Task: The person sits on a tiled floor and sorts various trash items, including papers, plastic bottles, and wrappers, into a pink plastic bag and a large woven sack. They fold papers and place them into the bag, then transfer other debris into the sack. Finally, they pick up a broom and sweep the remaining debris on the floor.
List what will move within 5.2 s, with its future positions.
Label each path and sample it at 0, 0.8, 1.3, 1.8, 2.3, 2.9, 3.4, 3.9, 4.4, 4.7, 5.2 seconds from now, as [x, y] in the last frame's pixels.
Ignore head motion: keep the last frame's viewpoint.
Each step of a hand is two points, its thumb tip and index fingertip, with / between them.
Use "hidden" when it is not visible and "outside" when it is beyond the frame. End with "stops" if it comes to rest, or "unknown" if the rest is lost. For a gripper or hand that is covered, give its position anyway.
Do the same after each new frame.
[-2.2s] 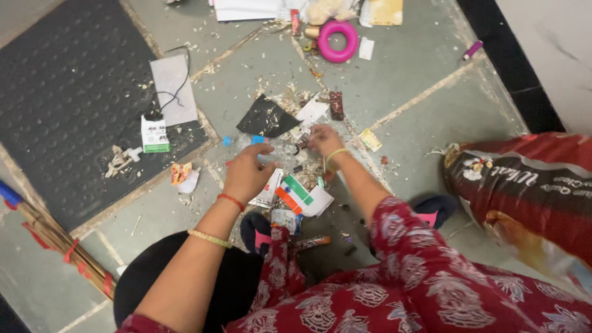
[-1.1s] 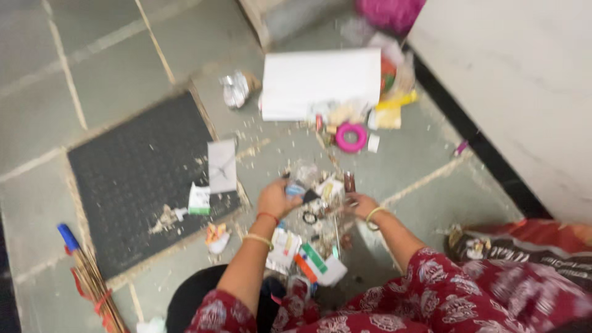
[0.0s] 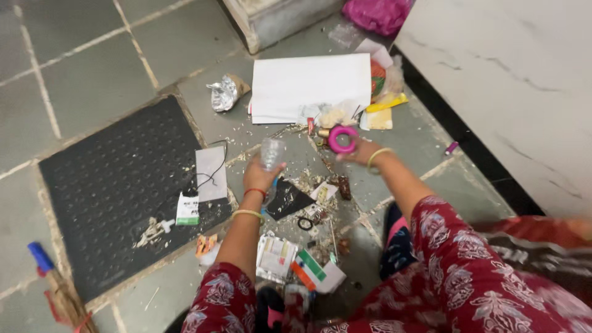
pink plastic bag: [376, 16] [376, 16] [376, 16] outside outside [348, 50] [345, 154] [367, 134] [440, 309] [359, 304] [280, 230]
clear plastic bottle with blue cap: [271, 162] [274, 164] [274, 179] [271, 177] [278, 181] [251, 151] [217, 194] [247, 189] hidden hidden hidden
stack of large white papers: [311, 88] [325, 72] [312, 94] [312, 94] [312, 94] [286, 96] [274, 143] [288, 122] stops
red, green and orange cloth: [376, 78] [389, 58] [291, 196] stops
yellow and clear plastic wrappers: [388, 97] [396, 82] [287, 228] stops
folded white paper piece: [373, 51] [384, 36] [325, 192] stops
clear plastic sleeve: [344, 35] [344, 35] [344, 35] [353, 24] [358, 17] [338, 61] [336, 131] stops
left hand: [284, 168]/[262, 156] [286, 157]/[289, 143] [296, 176]/[293, 168] [294, 174]/[291, 162] [300, 177]/[296, 166] [269, 145]/[267, 137] [228, 191]/[231, 181] [256, 207]/[239, 187] [283, 235]/[248, 188] [255, 207]/[234, 188] [201, 191]/[174, 182]
right hand: [337, 160]/[349, 138] [376, 90]/[397, 61] [372, 75]/[379, 73] [376, 69]/[379, 61] [350, 76]/[351, 41] [323, 114]/[322, 97] [299, 168]/[297, 165] [326, 141]/[330, 130] [343, 99]/[337, 97] [322, 137]/[303, 139] [297, 142]/[293, 131]

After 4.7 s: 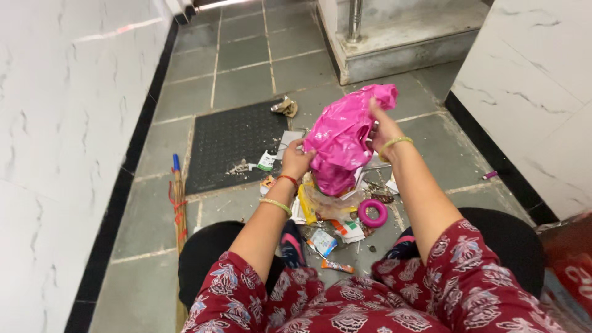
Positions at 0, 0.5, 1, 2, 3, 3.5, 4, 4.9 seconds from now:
pink plastic bag: [344, 137] [321, 117] [311, 105] [332, 101] [301, 118] [296, 131] [299, 152] [290, 121]
red, green and orange cloth: [347, 181] [347, 181] [347, 181] hidden [340, 182] [359, 173] [348, 152] [275, 133]
yellow and clear plastic wrappers: [324, 203] [324, 203] [324, 203] [324, 203] [324, 203] [324, 203] [324, 203] [330, 191]
left hand: [316, 152]/[307, 139] [290, 122]/[278, 114] [277, 121]/[279, 122] [310, 107]/[294, 81] [282, 136]/[271, 129] [288, 134]/[272, 129] [308, 127]/[302, 132] [254, 109]/[251, 118]
right hand: [369, 104]/[359, 112] [355, 114]/[356, 112] [335, 138]/[340, 134] [312, 144]/[310, 134] [346, 193]/[350, 185] [374, 162]/[374, 163] [373, 129]/[370, 132] [331, 192]/[327, 169]

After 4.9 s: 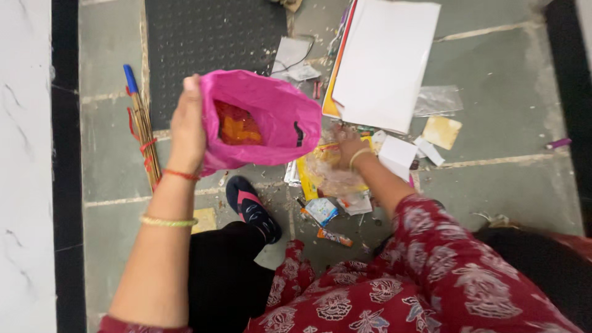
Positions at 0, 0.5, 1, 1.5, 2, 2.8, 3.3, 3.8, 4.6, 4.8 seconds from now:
pink plastic bag: [259, 118] [253, 128] [264, 138] [263, 213] [317, 308] [337, 234] [281, 130] [291, 141] outside outside
stack of large white papers: [384, 63] [384, 63] [384, 63] [384, 63] [384, 63] [384, 63] [399, 68] [392, 71] [345, 151] [351, 155]
red, green and orange cloth: [237, 126] [244, 131] [256, 143] hidden hidden hidden hidden hidden hidden hidden
yellow and clear plastic wrappers: [331, 169] [353, 178] [364, 176] [397, 104] [342, 140] [302, 134] [278, 131] [289, 142] hidden hidden
black sheet scrap: hidden hidden hidden outside [343, 97] hidden hidden hidden hidden hidden
left hand: [189, 86]/[199, 79] [182, 98]/[200, 96] [220, 104]/[221, 99] [277, 103]/[273, 96] [286, 84]/[340, 97] [252, 100]/[267, 91] [216, 112]/[207, 92] [268, 139]/[249, 122] [313, 129]/[305, 104] [301, 100]/[289, 102]
right hand: [333, 166]/[332, 128] [336, 176]/[323, 163] [362, 160]/[359, 148] [412, 98]/[413, 83] [352, 156]/[369, 127] [321, 164]/[307, 150] [417, 129]/[428, 133] [408, 131]/[411, 128] [470, 167]/[452, 156] [430, 190]/[421, 154]

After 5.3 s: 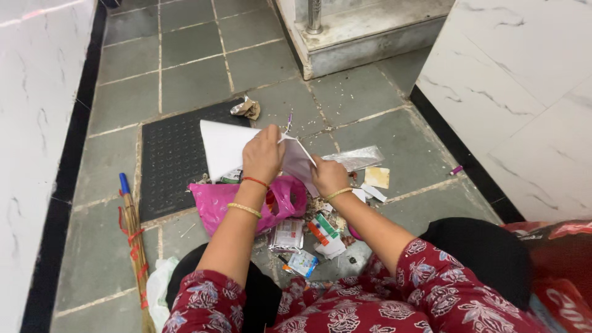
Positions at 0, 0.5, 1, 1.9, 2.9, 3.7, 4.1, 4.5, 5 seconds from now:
stack of large white papers: [254, 153] [323, 152] [307, 132] [279, 122] [274, 140] [291, 141] [294, 143] [295, 142] [293, 136]
left hand: [281, 142]/[274, 133] [267, 140]/[269, 138] [264, 139]/[258, 135] [307, 176]/[288, 120] [254, 151]/[260, 137] [274, 146]/[270, 114] [284, 158]/[283, 124] [298, 162]/[303, 131] [296, 157]/[281, 134]
right hand: [310, 165]/[312, 160] [289, 153]/[292, 127] [272, 170]/[266, 155] [314, 128]/[316, 116] [319, 147]/[312, 82] [314, 125]/[304, 121] [305, 132]/[294, 130] [315, 145]/[312, 143] [298, 149]/[301, 134]

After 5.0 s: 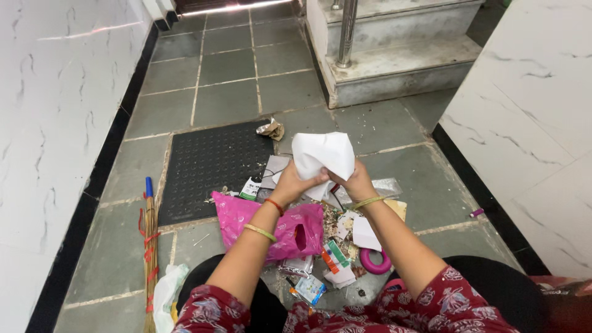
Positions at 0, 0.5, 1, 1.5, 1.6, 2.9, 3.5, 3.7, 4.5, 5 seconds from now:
pink plastic bag: [273, 228] [273, 228] [273, 228] [273, 228] [273, 228] [329, 185] [312, 219] [301, 205] [265, 198] [281, 189]
stack of large white papers: [323, 159] [300, 149] [312, 159] [317, 164] [325, 164] [316, 200] [301, 200] [296, 200] [261, 194] [284, 196]
pink plastic ring: [376, 258] [376, 258] [376, 258] [376, 258] [376, 258] [376, 258] [376, 258] [376, 258] [366, 262] [343, 221]
yellow and clear plastic wrappers: hidden hidden hidden hidden hidden hidden hidden hidden [277, 196] [294, 197]
folded white paper piece: [365, 233] [365, 233] [365, 233] [365, 233] [365, 233] [365, 233] [365, 233] [365, 233] [361, 238] [312, 214]
left hand: [324, 180]/[310, 157] [303, 159]/[297, 153] [313, 174]/[311, 167] [323, 175]/[319, 165] [327, 176]/[319, 161] [306, 169]/[303, 153] [268, 163]/[263, 161] [235, 163]/[236, 159] [245, 180]/[235, 173] [274, 180]/[273, 175]
right hand: [326, 172]/[329, 158] [316, 180]/[341, 130] [309, 194]/[301, 142] [314, 185]/[320, 143] [319, 180]/[328, 143] [308, 189]/[314, 182] [294, 203]/[286, 194] [338, 178]/[336, 171] [372, 260]/[365, 235] [343, 218]/[329, 208]

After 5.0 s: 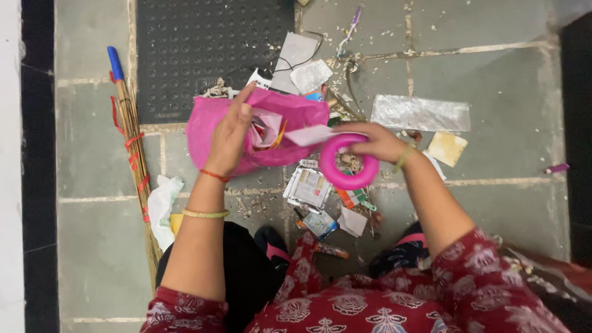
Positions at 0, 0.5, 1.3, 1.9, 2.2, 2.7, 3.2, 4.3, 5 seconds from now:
pink plastic bag: [254, 131] [274, 131] [218, 108] [209, 125] [265, 121] [212, 99] [199, 106] [215, 123] [240, 89]
yellow and clear plastic wrappers: [280, 132] [265, 127] [241, 119] hidden hidden hidden hidden hidden hidden
folded white paper piece: [310, 135] [263, 128] [258, 129] [254, 131] [246, 120] [228, 99] [250, 120] hidden [264, 84]
silver foil packets: [308, 187] [308, 187] [302, 179] [323, 139] [253, 116] [197, 104] hidden hidden [225, 73]
small tricolour paper flag: [352, 196] [352, 196] [352, 196] [352, 196] [352, 196] [352, 196] [352, 196] [285, 125] [207, 87]
white paper slip: [355, 129] [355, 129] [355, 129] [355, 129] [355, 129] [355, 129] [336, 139] [296, 109] [227, 91]
left hand: [246, 106]/[251, 84] [197, 95]/[213, 61] [230, 96]/[224, 79] [238, 98]/[238, 83] [216, 75]/[230, 57] [174, 84]/[172, 58] [240, 107]/[228, 89] [263, 94]/[262, 77] [185, 77]/[194, 52]
right hand: [351, 150]/[335, 131] [278, 133]/[265, 100] [310, 187]/[317, 162] [331, 145]/[336, 130] [262, 128]/[262, 92] [354, 141]/[364, 103] [333, 180]/[332, 135] [294, 128]/[291, 108] [339, 161]/[323, 136]

